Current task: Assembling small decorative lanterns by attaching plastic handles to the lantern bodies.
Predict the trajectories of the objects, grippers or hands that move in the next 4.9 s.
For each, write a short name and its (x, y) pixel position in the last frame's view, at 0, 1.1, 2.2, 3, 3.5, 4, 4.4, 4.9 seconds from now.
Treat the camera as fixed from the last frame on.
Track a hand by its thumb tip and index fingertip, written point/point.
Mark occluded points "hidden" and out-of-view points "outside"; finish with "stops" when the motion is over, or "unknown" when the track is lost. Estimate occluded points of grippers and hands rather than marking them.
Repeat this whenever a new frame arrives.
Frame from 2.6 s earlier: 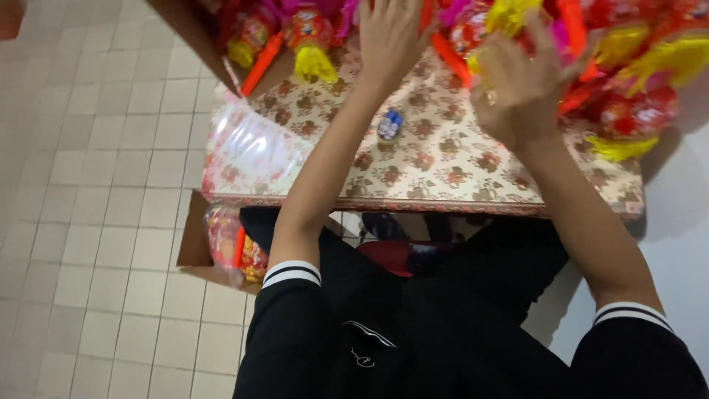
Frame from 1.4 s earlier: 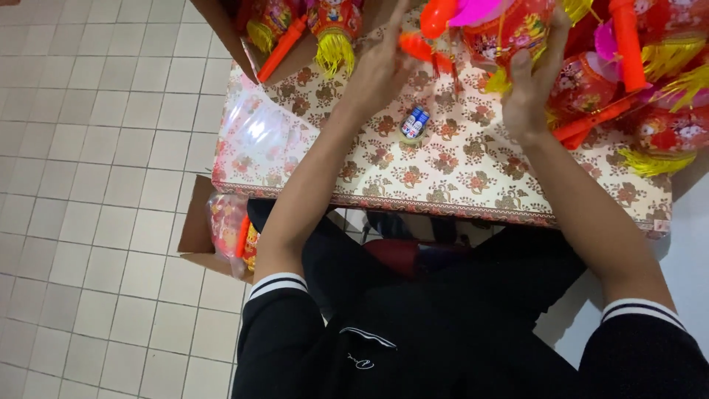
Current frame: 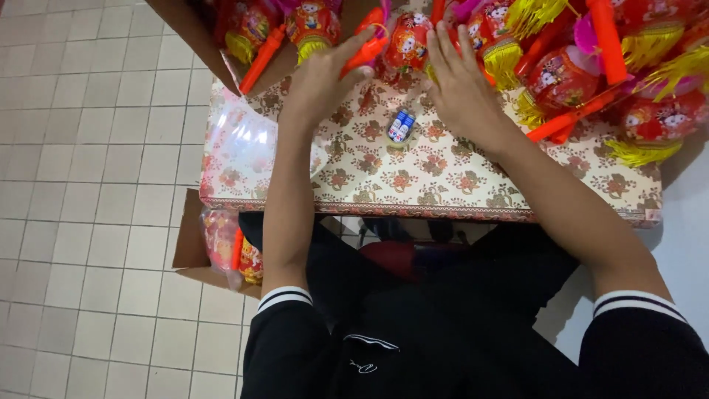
red lantern with pink top and yellow tassel: (410, 41) (431, 32) stops
orange plastic handle tube: (361, 55) (399, 94) (394, 91) (394, 97) (394, 99) (380, 62) (380, 75) (384, 82)
small orange handle cap: (379, 20) (423, 92) (426, 88) (425, 92) (430, 86) (416, 95) (417, 104) (418, 97)
left hand: (371, 69)/(368, 26) (410, 94)/(390, 107) (414, 99)/(398, 81) (419, 114)/(403, 83) (417, 111)/(406, 86) (396, 69)/(388, 58) (409, 94)/(385, 80) (398, 68)/(382, 93)
right hand: (429, 78)/(431, 28) (413, 100)/(429, 88) (426, 88)/(439, 84) (425, 88)/(439, 89) (425, 86)/(440, 85) (416, 106)/(413, 87) (407, 112)/(404, 91) (403, 122)/(409, 109)

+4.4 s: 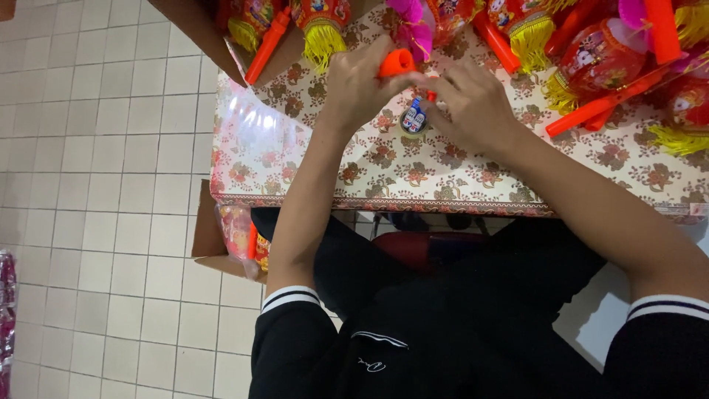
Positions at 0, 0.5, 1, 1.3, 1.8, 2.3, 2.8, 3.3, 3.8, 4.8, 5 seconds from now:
orange plastic handle tube: (390, 64) (395, 70) (410, 80) (414, 85) (417, 89) (404, 80) (397, 74) (400, 76) (407, 80) (406, 99) (399, 108)
small orange handle cap: (431, 96) (432, 89) (432, 89) (432, 89) (432, 89) (434, 88) (438, 79) (496, 34) (439, 77) (434, 92) (428, 99)
blue and white battery: (411, 115) (409, 114) (445, 75) (439, 82) hidden hidden hidden hidden hidden hidden hidden
blue and white battery: (419, 119) (417, 117) (441, 90) (436, 98) (455, 84) (423, 78) (413, 69) (417, 70) (423, 78) hidden hidden
left hand: (421, 85)/(395, 69) (410, 54)/(393, 82) (420, 86)/(407, 85) (414, 87)/(412, 91) (421, 91)/(411, 99) (409, 80)/(404, 90) (399, 82)/(388, 89) (399, 80)/(393, 87) (409, 89)/(401, 87) (429, 85)/(427, 100) (417, 94)/(413, 114)
right hand: (420, 102)/(417, 78) (416, 113)/(423, 98) (452, 87)/(467, 70) (437, 92)/(445, 74) (463, 91)/(479, 89) (448, 78)/(431, 70) (438, 88)/(438, 68) (488, 43)/(484, 12) (439, 82)/(435, 68) (449, 90)/(435, 87) (434, 105)/(427, 102)

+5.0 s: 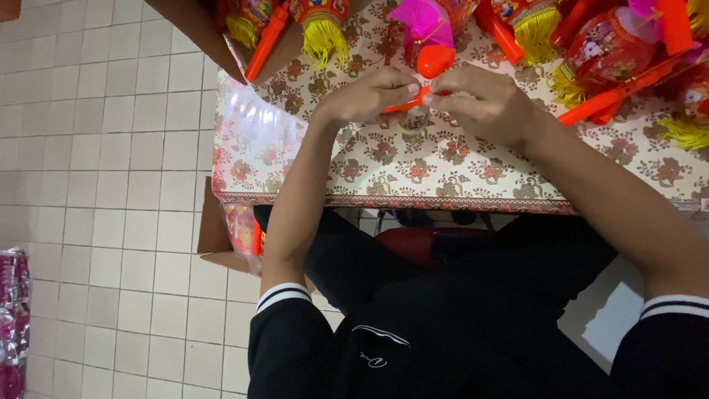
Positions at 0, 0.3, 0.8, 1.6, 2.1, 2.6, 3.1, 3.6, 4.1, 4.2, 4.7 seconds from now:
red lantern with pink top and yellow tassel: (445, 12) (445, 12) (445, 12) (445, 12) (445, 12) (445, 12) (445, 12) (445, 12) (439, 41) (429, 33) (440, 49)
orange plastic handle tube: (400, 104) (406, 84) (401, 105) (411, 79) (411, 76) (409, 75) (403, 74) (413, 65) (383, 15) (376, 7) (355, 17)
small orange handle cap: (429, 95) (439, 78) (434, 99) (443, 71) (444, 68) (443, 69) (445, 70) (446, 62) outside hidden hidden
left hand: (419, 90)/(414, 111) (431, 85)/(434, 95) (421, 95)/(411, 115) (420, 72)/(398, 94) (415, 65)/(393, 97) (421, 74)/(398, 96) (424, 79)/(409, 88) (428, 70)/(414, 54) (368, 24)/(392, 14) (361, 19)/(390, 12) (337, 8)/outside
right hand: (436, 101)/(429, 98) (430, 89)/(436, 69) (426, 95)/(430, 90) (436, 79)/(442, 58) (436, 78)/(444, 56) (437, 76)/(443, 56) (436, 75)/(442, 61) (443, 69)/(445, 52) (485, 58)/(468, 14) (485, 69)/(461, 14) (447, 70)/outside

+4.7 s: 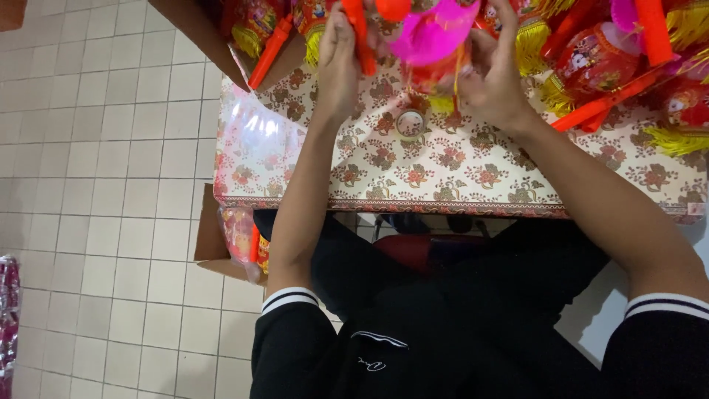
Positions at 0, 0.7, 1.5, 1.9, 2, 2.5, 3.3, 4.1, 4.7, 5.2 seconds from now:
red lantern with pink top and yellow tassel: (439, 58) (461, 58) (462, 53) (455, 46) (451, 48) (453, 27) (441, 16) stops
orange plastic handle tube: (358, 28) (361, 27) (363, 28) (337, 27) (345, 32) (347, 53) (408, 95) (414, 92) stops
small orange handle cap: hidden hidden hidden hidden (361, 13) (379, 39) (432, 92) (436, 88) stops
left hand: (341, 19)/(372, 12) (344, 15)/(373, 35) (360, 24)/(377, 24) (339, 39)/(351, 18) (344, 41)/(354, 28) (353, 59)/(360, 59) (419, 97)/(402, 109) (413, 82)/(395, 105) (426, 86)/(401, 107) (424, 82)/(413, 93)
right hand: (445, 79)/outside (496, 47)/(521, 2) (477, 43)/(489, 1) (435, 79)/(469, 13) (432, 83)/(457, 25) (432, 74)/(439, 47) (421, 104)/(431, 87) (434, 83)/(448, 82) stops

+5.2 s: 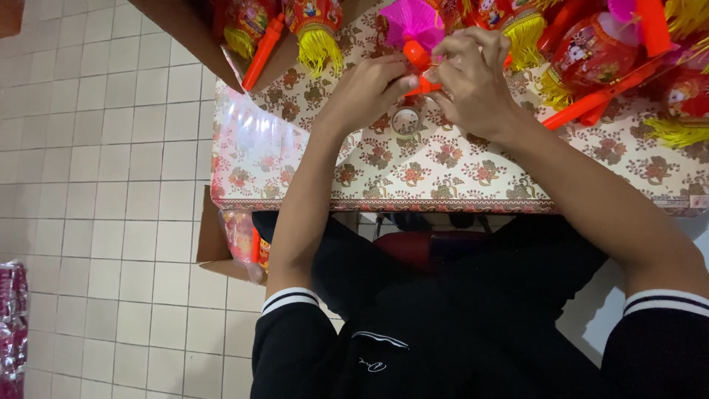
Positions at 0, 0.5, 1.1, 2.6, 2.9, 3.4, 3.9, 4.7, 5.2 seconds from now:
orange plastic handle tube: (409, 90) (409, 87) (403, 83) (390, 60) (384, 45) (354, 28) (393, 74) (404, 69) (408, 91)
small orange handle cap: (430, 84) (431, 84) (441, 76) (396, 99) (396, 99) (396, 99) (396, 99) (437, 63) (431, 83)
blue and white battery: hidden hidden hidden hidden (427, 74) (402, 115) stops
blue and white battery: hidden hidden (424, 78) (402, 124) stops
left hand: (417, 78)/(406, 89) (416, 83)/(405, 90) (403, 73)/(385, 94) (410, 69)/(417, 73) (382, 49)/(383, 38) (367, 40)/(361, 28) (396, 101)/(396, 85) (418, 77)/(417, 83) (422, 104)/(405, 109)
right hand: (429, 78)/(446, 78) (433, 77)/(445, 78) (436, 79)/(449, 68) (426, 93)/(429, 76) (444, 86)/(443, 76) (419, 130)/(425, 112) (429, 90)/(428, 84) (436, 73)/(443, 49) (432, 82)/(433, 70)

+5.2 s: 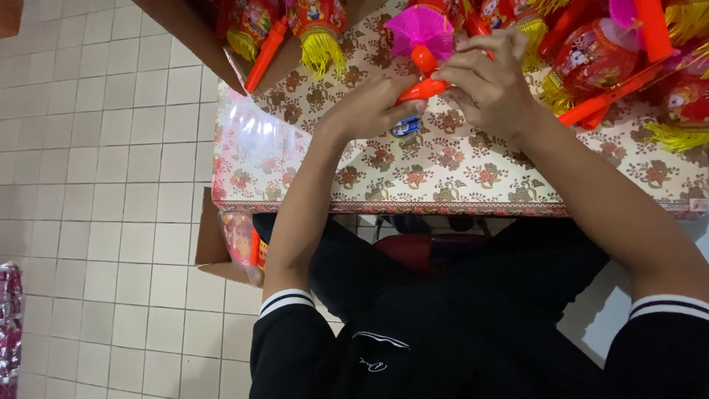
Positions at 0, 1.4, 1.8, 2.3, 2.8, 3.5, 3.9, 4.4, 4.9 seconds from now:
red lantern with pink top and yellow tassel: (430, 12) (430, 12) (430, 12) (430, 12) (430, 12) (416, 37) (441, 53) (425, 35) (401, 23)
orange plastic handle tube: (412, 94) (402, 82) (400, 77) (410, 77) (413, 78) (361, 19) (357, 26) (363, 35) (344, 36)
small orange handle cap: (436, 86) (442, 75) (444, 70) (445, 69) (441, 76) hidden hidden hidden hidden
left hand: (426, 107)/(409, 112) (412, 90)/(413, 67) (415, 90)/(399, 70) (413, 78)/(400, 86) (424, 77)/(414, 71) (347, 31)/outside (351, 37)/(364, 5) (407, 52)/(397, 24) (372, 36)/(370, 35)
right hand: (436, 85)/(437, 74) (438, 82)/(449, 62) (441, 76)/(448, 59) (439, 77)/(447, 57) (459, 67)/(452, 79) (426, 91)/(471, 7) (438, 90)/(449, 28) (434, 85)/(468, 14) (431, 91)/(432, 91)

